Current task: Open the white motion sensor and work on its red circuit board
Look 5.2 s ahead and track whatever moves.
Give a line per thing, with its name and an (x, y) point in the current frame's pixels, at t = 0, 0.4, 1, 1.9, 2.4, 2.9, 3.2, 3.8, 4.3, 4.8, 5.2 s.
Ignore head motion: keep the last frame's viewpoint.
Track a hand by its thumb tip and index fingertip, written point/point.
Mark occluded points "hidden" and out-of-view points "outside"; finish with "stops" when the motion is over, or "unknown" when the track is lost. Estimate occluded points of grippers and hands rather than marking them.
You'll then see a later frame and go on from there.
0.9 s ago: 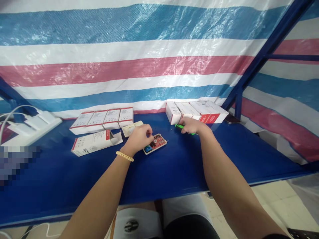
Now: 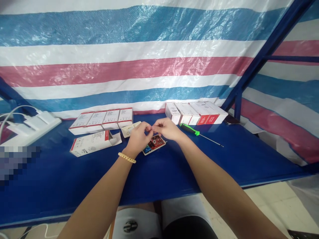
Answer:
white sensor base housing: (155, 145) (155, 145) (154, 146) (155, 147) (156, 152) (161, 150) (162, 149) (163, 145) stops
small green and blue circuit module: (148, 149) (148, 149) (148, 149) (149, 154) (156, 159) (167, 155) (170, 152) (169, 141) (170, 137) (178, 125) (181, 135)
left hand: (151, 129)/(149, 131) (151, 130)/(150, 131) (154, 133)/(151, 135) (159, 147)/(152, 145) (148, 142)/(151, 141) (155, 153)/(159, 140) (158, 154)/(156, 143) (161, 154)/(156, 138) (162, 150)/(155, 141) (161, 153)/(158, 142) (162, 152)/(157, 139)
right hand: (151, 127)/(154, 131) (170, 126)/(172, 129) (173, 127)/(174, 130) (165, 143)/(171, 141) (164, 144)/(161, 143) (166, 143)/(157, 141) (166, 144)/(162, 142) (168, 152)/(164, 139) (166, 145)/(164, 132) (170, 129)/(174, 124) (175, 138)/(179, 132)

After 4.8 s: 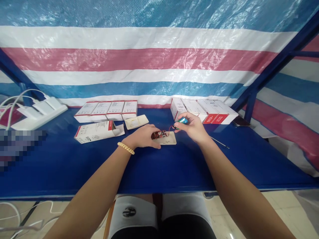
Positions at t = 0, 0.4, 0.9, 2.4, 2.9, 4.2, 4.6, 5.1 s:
red circuit board: (160, 135) (159, 136) (163, 134) (165, 121) (163, 125) (163, 127) stops
small green and blue circuit module: (183, 121) (186, 131) (182, 134) (178, 134) stops
left hand: (163, 148)/(161, 137) (164, 147)/(160, 134) (163, 144)/(161, 131) (159, 125)/(163, 117) (165, 130)/(165, 127) (162, 121)/(162, 124) (161, 120)/(158, 128) (163, 124)/(163, 124)
right hand: (174, 124)/(179, 120) (179, 134)/(183, 128) (174, 130)/(173, 127) (170, 126)/(170, 124) (168, 130)/(169, 127) (167, 129)/(166, 127) (168, 126)/(167, 124) (168, 128)/(168, 127)

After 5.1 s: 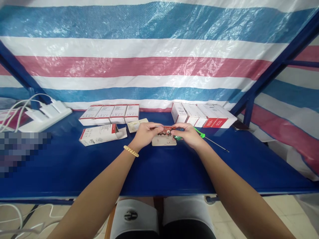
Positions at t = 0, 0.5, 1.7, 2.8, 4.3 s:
white sensor base housing: (164, 141) (164, 141) (164, 141) (164, 141) (165, 132)
left hand: (165, 127)/(164, 127) (159, 125)/(159, 126) (158, 131)/(155, 129) (157, 151)/(159, 131) (160, 138)/(161, 123)

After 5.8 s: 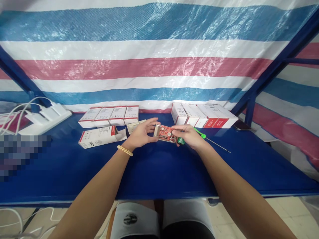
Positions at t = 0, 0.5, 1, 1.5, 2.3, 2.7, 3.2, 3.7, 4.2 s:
white sensor base housing: (164, 134) (165, 134) (165, 134) (165, 134) (165, 134) (166, 135) (165, 140) (167, 142) (167, 143)
red circuit board: (166, 133) (167, 134) (167, 133) (166, 134) (168, 133) (170, 135) (164, 139) (165, 141) (165, 141)
small green and blue circuit module: (180, 141) (182, 139) (181, 139) (177, 139) (174, 136) (173, 137) (178, 138) (180, 139) (179, 142)
left hand: (160, 141)/(160, 119) (159, 141)/(159, 120) (159, 140)/(160, 120) (160, 141)/(161, 121) (170, 143)/(168, 121) (172, 144)/(171, 126) (163, 148)/(163, 138) (165, 150)/(166, 141) (163, 150)/(168, 140)
right hand: (170, 132)/(167, 131) (171, 130)/(169, 131) (170, 130)/(168, 130) (167, 130)/(171, 128) (169, 128)/(170, 126) (169, 130)/(165, 126) (171, 132)/(170, 130) (173, 132)/(173, 132) (171, 136)/(171, 138)

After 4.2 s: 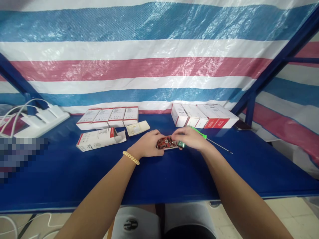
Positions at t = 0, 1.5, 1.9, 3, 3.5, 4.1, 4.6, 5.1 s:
small green and blue circuit module: (181, 144) (181, 130) (180, 131) (180, 131) (180, 131) (184, 139) (180, 138) (174, 135)
left hand: (164, 151)/(168, 142) (167, 143)/(168, 146) (167, 143)/(167, 147) (162, 140)/(166, 143) (160, 141)/(163, 144) (163, 140)/(165, 139) (161, 145)/(163, 136) (159, 143)/(159, 136)
right hand: (172, 137)/(172, 139) (183, 132)/(183, 132) (231, 128)/(238, 125) (179, 140)/(171, 137) (173, 152)/(169, 140) (184, 152)/(180, 140) (178, 147)/(173, 135) (173, 142)/(169, 131)

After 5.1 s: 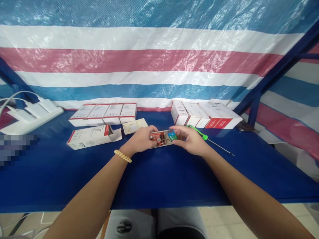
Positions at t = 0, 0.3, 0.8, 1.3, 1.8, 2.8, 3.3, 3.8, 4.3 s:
white sensor base housing: (162, 139) (159, 126) (159, 128) (163, 133) (164, 136) (165, 143) stops
red circuit board: (159, 139) (155, 127) (156, 128) (160, 133) (161, 136) (159, 140) stops
small green and blue circuit module: (172, 136) (177, 133) (175, 126) (171, 129) (174, 134) (172, 142) (173, 140) stops
white sensor cover: (135, 126) (135, 126) (135, 126) (135, 126) (135, 126) (135, 126) (138, 124) (137, 125) (157, 128)
left hand: (156, 143)/(157, 135) (156, 131)/(154, 122) (156, 132)/(156, 124) (162, 136)/(161, 128) (163, 140)/(162, 131) (162, 147)/(163, 136) (135, 124)/(137, 119) (137, 131)/(139, 130) (153, 131)/(159, 131)
right hand: (171, 142)/(168, 130) (180, 131)/(176, 135) (173, 131)/(174, 125) (172, 128)/(173, 128) (170, 134)/(169, 132) (167, 151)/(164, 140) (169, 148)/(169, 139) (170, 149)/(169, 140) (168, 139)/(169, 120)

